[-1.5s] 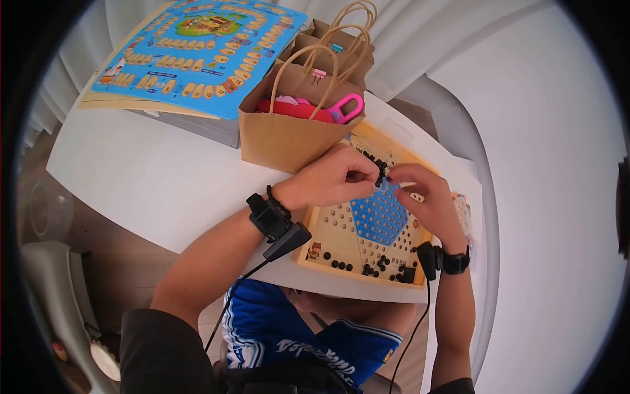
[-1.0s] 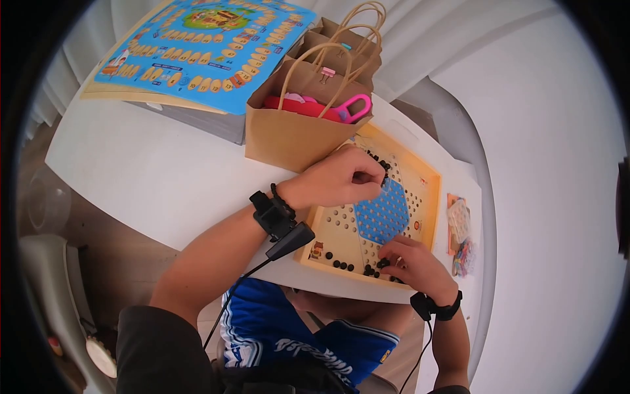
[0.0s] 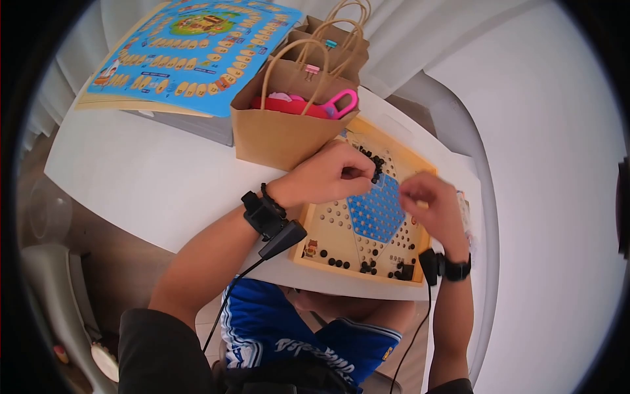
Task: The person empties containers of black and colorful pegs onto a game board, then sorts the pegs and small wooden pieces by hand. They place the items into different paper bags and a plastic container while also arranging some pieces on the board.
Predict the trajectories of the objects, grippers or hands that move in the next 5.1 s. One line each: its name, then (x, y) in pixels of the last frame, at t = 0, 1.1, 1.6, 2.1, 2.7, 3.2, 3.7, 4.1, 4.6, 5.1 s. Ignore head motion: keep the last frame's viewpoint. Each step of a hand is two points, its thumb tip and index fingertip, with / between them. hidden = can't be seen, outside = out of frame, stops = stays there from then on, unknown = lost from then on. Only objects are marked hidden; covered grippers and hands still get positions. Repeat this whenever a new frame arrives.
right hand: (403, 201)/(401, 189) (415, 242)/(417, 233) (406, 265)/(405, 258) (399, 264)/(399, 257) (397, 183)/(397, 174) (416, 257)/(416, 250) (410, 274)/(412, 267) (410, 254)/(409, 248) (379, 252)/(377, 233) (373, 269)/(370, 260)

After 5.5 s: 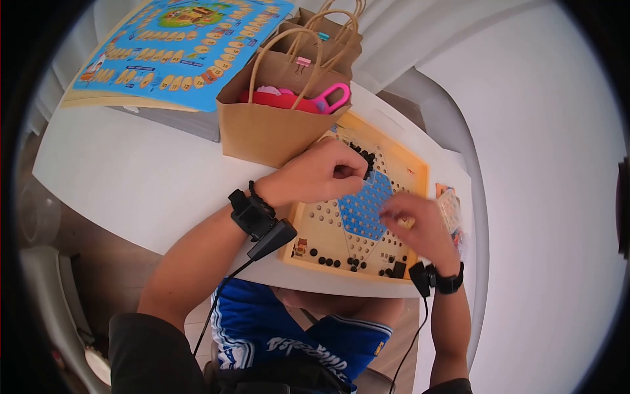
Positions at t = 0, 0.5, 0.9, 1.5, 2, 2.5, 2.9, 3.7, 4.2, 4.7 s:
left hand: (357, 186)/(344, 186) (357, 187)/(344, 186) (359, 200)/(354, 200) (315, 256)/(327, 246) (317, 242)/(326, 233) (306, 238)/(317, 231) (367, 191)/(374, 184) (322, 250)/(333, 245) (330, 253)/(335, 249) (372, 221)/(384, 213)
right hand: (387, 222)/(381, 213) (431, 204)/(428, 200) (440, 223)/(438, 223) stops

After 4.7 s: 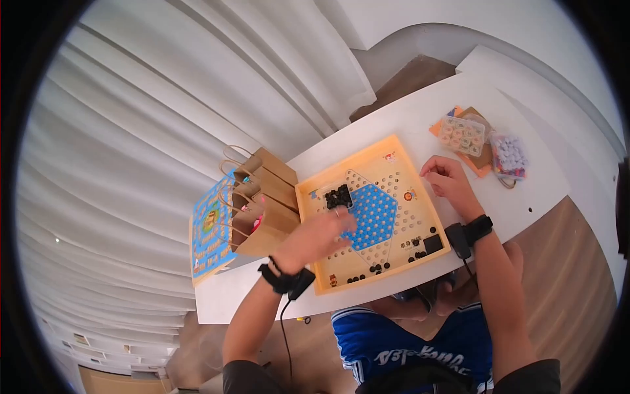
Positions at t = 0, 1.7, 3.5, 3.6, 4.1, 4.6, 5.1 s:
left hand: (344, 237)/(346, 226) (351, 263)/(352, 260) (368, 264)/(374, 260) (366, 260)/(373, 256) (333, 209)/(336, 202) (356, 277)/(360, 271) (377, 257)/(377, 252)

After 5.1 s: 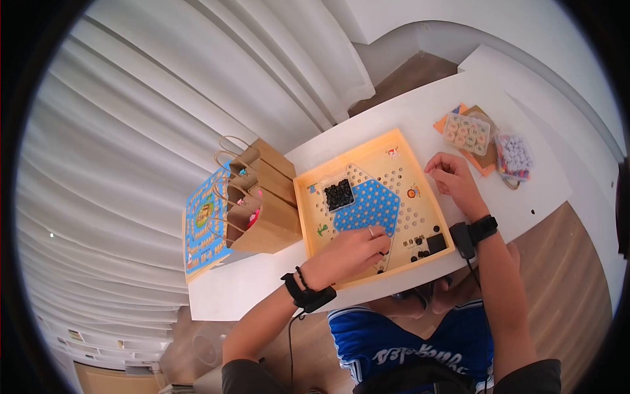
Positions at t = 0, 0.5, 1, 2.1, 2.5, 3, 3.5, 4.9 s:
left hand: (380, 256)/(380, 251) (380, 254)/(380, 251) (353, 220)/(355, 216) (319, 219)/(318, 225) stops
right hand: (431, 172)/(430, 175) (431, 171)/(430, 174) (431, 172)/(430, 175) (410, 233)/(404, 230) (408, 253)/(410, 248) (343, 201)/(340, 194) (402, 245)/(396, 237) (365, 210)/(360, 208)

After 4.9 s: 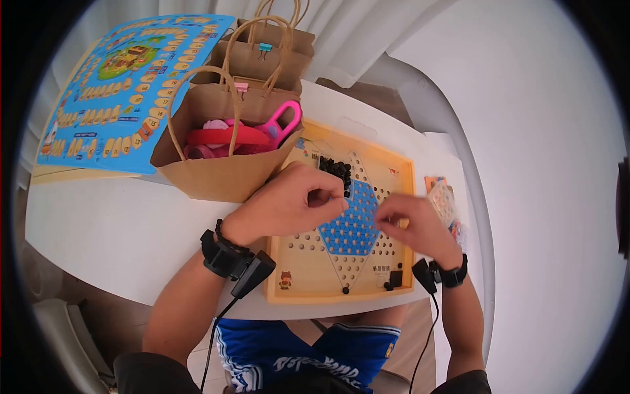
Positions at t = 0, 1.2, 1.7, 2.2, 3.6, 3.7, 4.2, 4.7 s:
flat black square piece: (396, 278) hidden hidden hidden (397, 276) (397, 275) (390, 265) (388, 261)
right hand: (382, 225)/(378, 219) (349, 292)/(346, 287) (389, 284)/(384, 278) (392, 282)/(389, 276) (390, 286)/(392, 284) (389, 286)/(391, 284) (396, 271)/(394, 259) (405, 270)/(405, 257)

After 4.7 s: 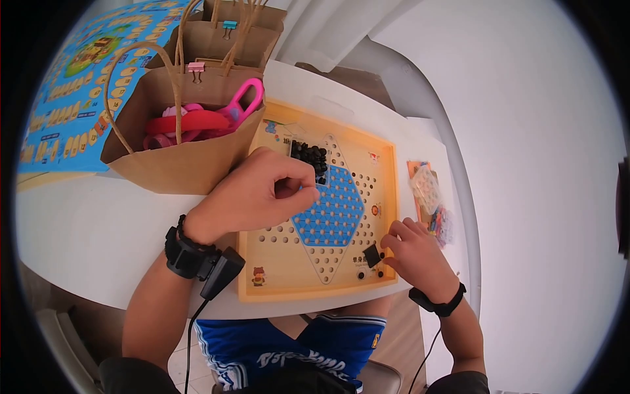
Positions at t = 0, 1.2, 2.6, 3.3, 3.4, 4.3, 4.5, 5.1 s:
clear plastic box of black pieces: (309, 162) (309, 162) (309, 162) (309, 162) (309, 162) (309, 162) (311, 163) (346, 184)
left hand: (308, 194)/(297, 200) (306, 196)/(294, 200) (308, 194)/(297, 200) (308, 194)/(296, 200) (309, 194)/(298, 200) (311, 163)/(300, 178) (310, 154)/(298, 174) (305, 169)/(293, 182)
right hand: (388, 261)/(387, 247) (387, 273)/(384, 267) (348, 166)/(344, 157) (365, 280)/(362, 273) (367, 277)/(364, 272) (344, 141)/(345, 122) (318, 185)/(323, 175) (353, 212)/(371, 196)

